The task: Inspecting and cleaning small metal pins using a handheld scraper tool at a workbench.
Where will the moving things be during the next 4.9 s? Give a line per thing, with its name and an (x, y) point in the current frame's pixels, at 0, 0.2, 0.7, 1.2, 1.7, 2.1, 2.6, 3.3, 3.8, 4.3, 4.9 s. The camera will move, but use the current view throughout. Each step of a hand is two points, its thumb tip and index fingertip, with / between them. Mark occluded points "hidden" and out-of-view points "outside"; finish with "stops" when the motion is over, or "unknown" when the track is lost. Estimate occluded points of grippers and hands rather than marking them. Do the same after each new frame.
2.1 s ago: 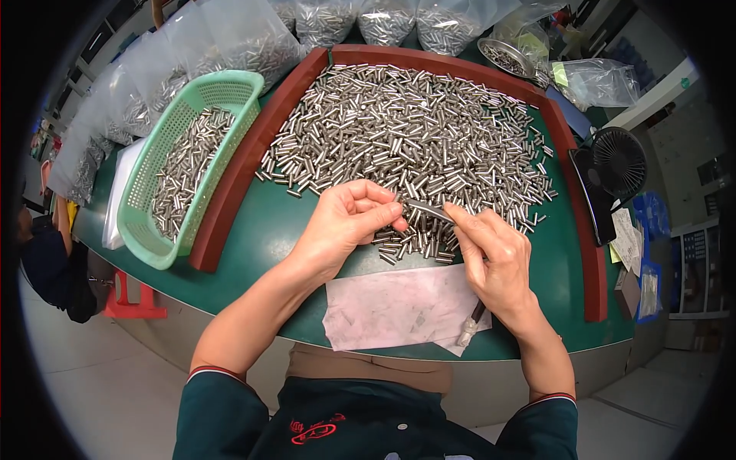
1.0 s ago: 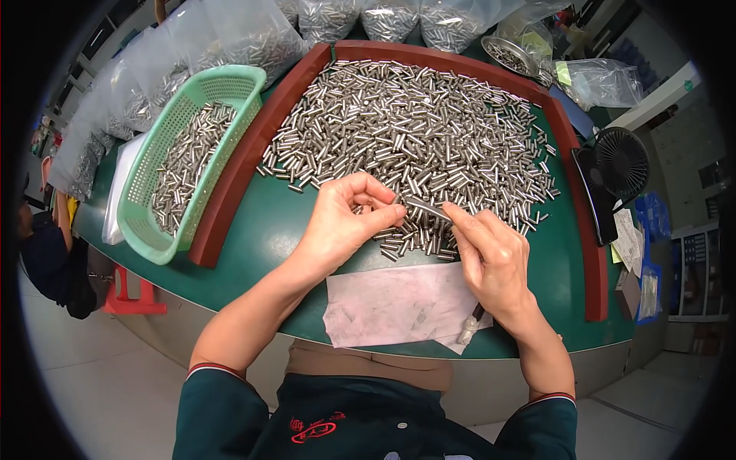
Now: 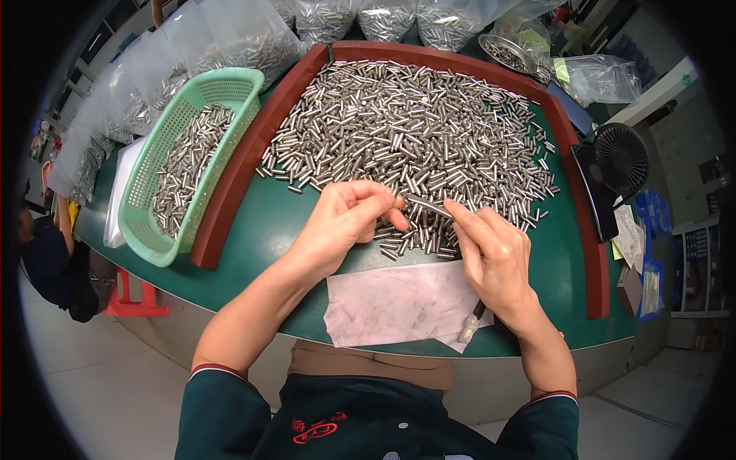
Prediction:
small metal pin: (397, 195) (397, 195) (349, 150) (370, 168) (384, 184) (393, 193) (396, 196) (394, 196) (398, 201) (389, 197) (379, 173)
left hand: (388, 197)/(397, 206) (389, 196)/(400, 208) (344, 157)/(353, 157) (365, 172)/(372, 172) (378, 187)/(388, 190) (386, 195)/(397, 198) (391, 202)/(390, 200) (385, 196)/(391, 200) (393, 206)/(389, 200) (390, 211)/(382, 198) (372, 177)/(379, 176)

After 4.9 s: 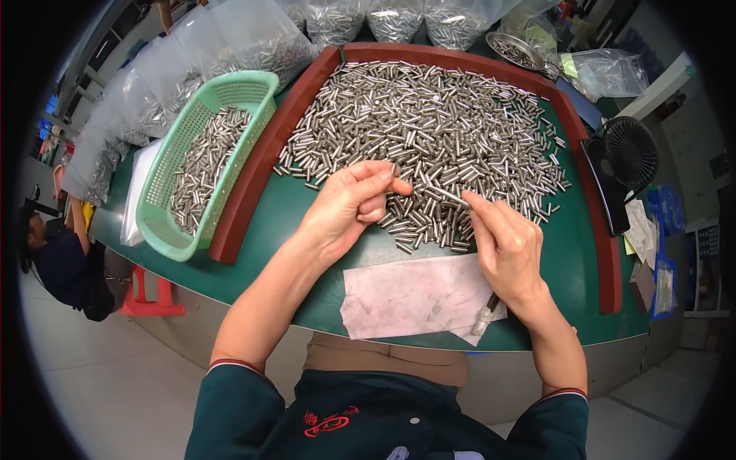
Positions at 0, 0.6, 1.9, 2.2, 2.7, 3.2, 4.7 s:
flat metal scraper tool: (468, 212) (478, 205) (492, 300) (492, 300) (492, 300) (498, 294) (496, 279)
small metal pin: (393, 169) (389, 172) (350, 132) (332, 142) (304, 182) (308, 259) (356, 233)
clear plastic bag: hidden hidden (587, 352) (576, 314) (584, 345) hidden hidden
left hand: (387, 173)/(393, 172) (382, 171)/(393, 171) (333, 140)/(355, 120) (309, 147)/(336, 131) (278, 191)/(302, 178) (298, 252)/(313, 246) (355, 225)/(368, 228)
right hand: (475, 217)/(469, 197) (487, 217)/(480, 185) (577, 373)/(580, 363) (580, 312)/(578, 307) (596, 351)/(603, 345) (493, 339)/(483, 319) (472, 270)/(460, 282)

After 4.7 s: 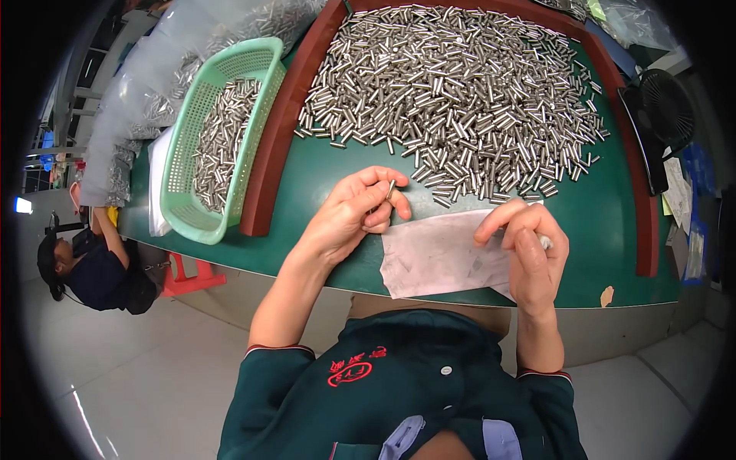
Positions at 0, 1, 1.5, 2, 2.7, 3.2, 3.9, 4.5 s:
flat metal scraper tool: (538, 240) (523, 242) (528, 240) (529, 243) (488, 235) (473, 236) (469, 235) (465, 235)
small metal pin: hidden hidden (413, 159) (411, 158) (439, 229) stops
left hand: (388, 182)/(402, 183) (402, 162)/(394, 152) (402, 163)/(400, 158) (402, 163)/(399, 161) (427, 234)/(424, 232) stops
right hand: (514, 232)/(502, 243) (536, 218)/(507, 205) (542, 215)/(512, 218) (541, 219)/(512, 222) (555, 187)/(537, 240) (542, 178)/(522, 231) (540, 179)/(518, 234) (530, 181)/(509, 240)

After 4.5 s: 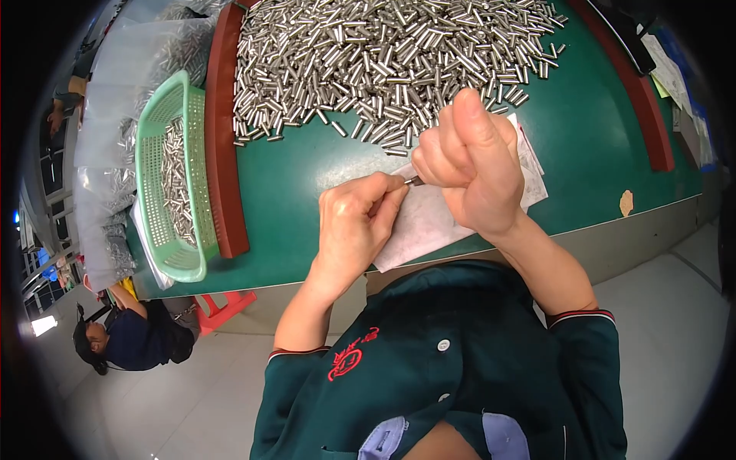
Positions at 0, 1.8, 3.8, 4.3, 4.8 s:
small metal pin: hidden (341, 129) (407, 191) (410, 191) (383, 181)
left hand: (395, 191)/(392, 189) (337, 142)/(333, 144) (400, 198)/(392, 198) (403, 197)/(394, 199) (381, 184)/(382, 185)

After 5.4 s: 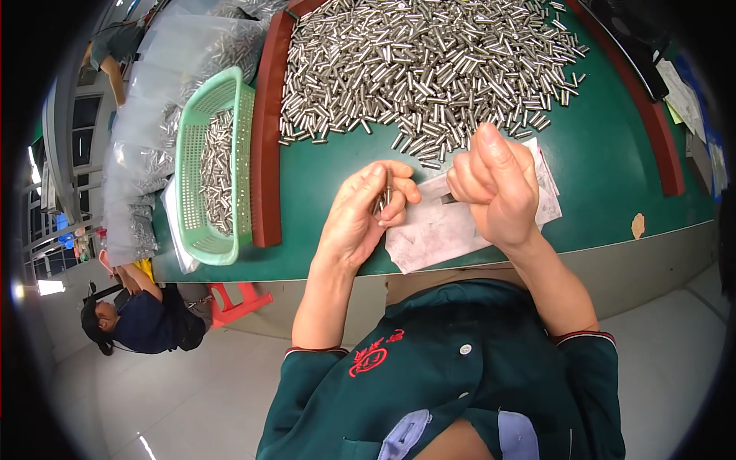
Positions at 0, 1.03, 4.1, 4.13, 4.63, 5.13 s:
left hand: (378, 164)/(405, 171) (369, 146)/(377, 152) (375, 150)/(384, 151) (375, 150)/(384, 150) (367, 142)/(386, 151) (410, 155)/(400, 144)

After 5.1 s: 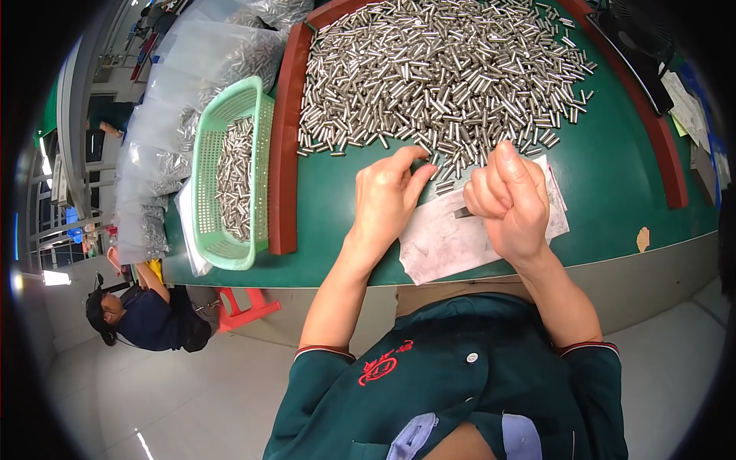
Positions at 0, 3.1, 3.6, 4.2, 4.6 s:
small metal pin: (434, 160) (402, 163) (400, 158) hidden hidden
left hand: (425, 170)/(416, 159) (394, 161)/(408, 164) (397, 161)/(416, 160) (283, 166)/(297, 156) (319, 149)/(304, 139)

